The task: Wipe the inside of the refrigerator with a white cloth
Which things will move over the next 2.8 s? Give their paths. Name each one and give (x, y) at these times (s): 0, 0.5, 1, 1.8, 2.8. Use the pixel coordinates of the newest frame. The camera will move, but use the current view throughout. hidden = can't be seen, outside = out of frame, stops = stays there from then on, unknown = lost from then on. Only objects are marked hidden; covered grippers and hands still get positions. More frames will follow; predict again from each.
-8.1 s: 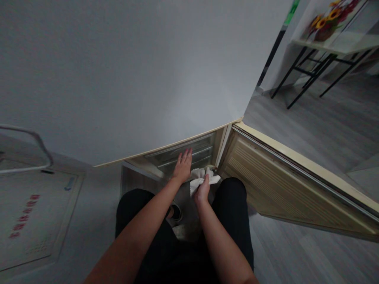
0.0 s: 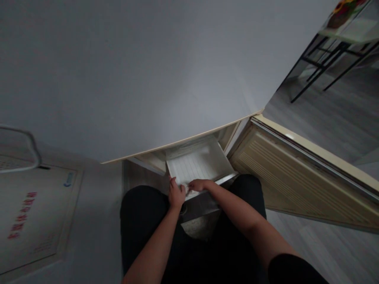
white cloth: (185, 189) (199, 168) (211, 151) (217, 153) (229, 168)

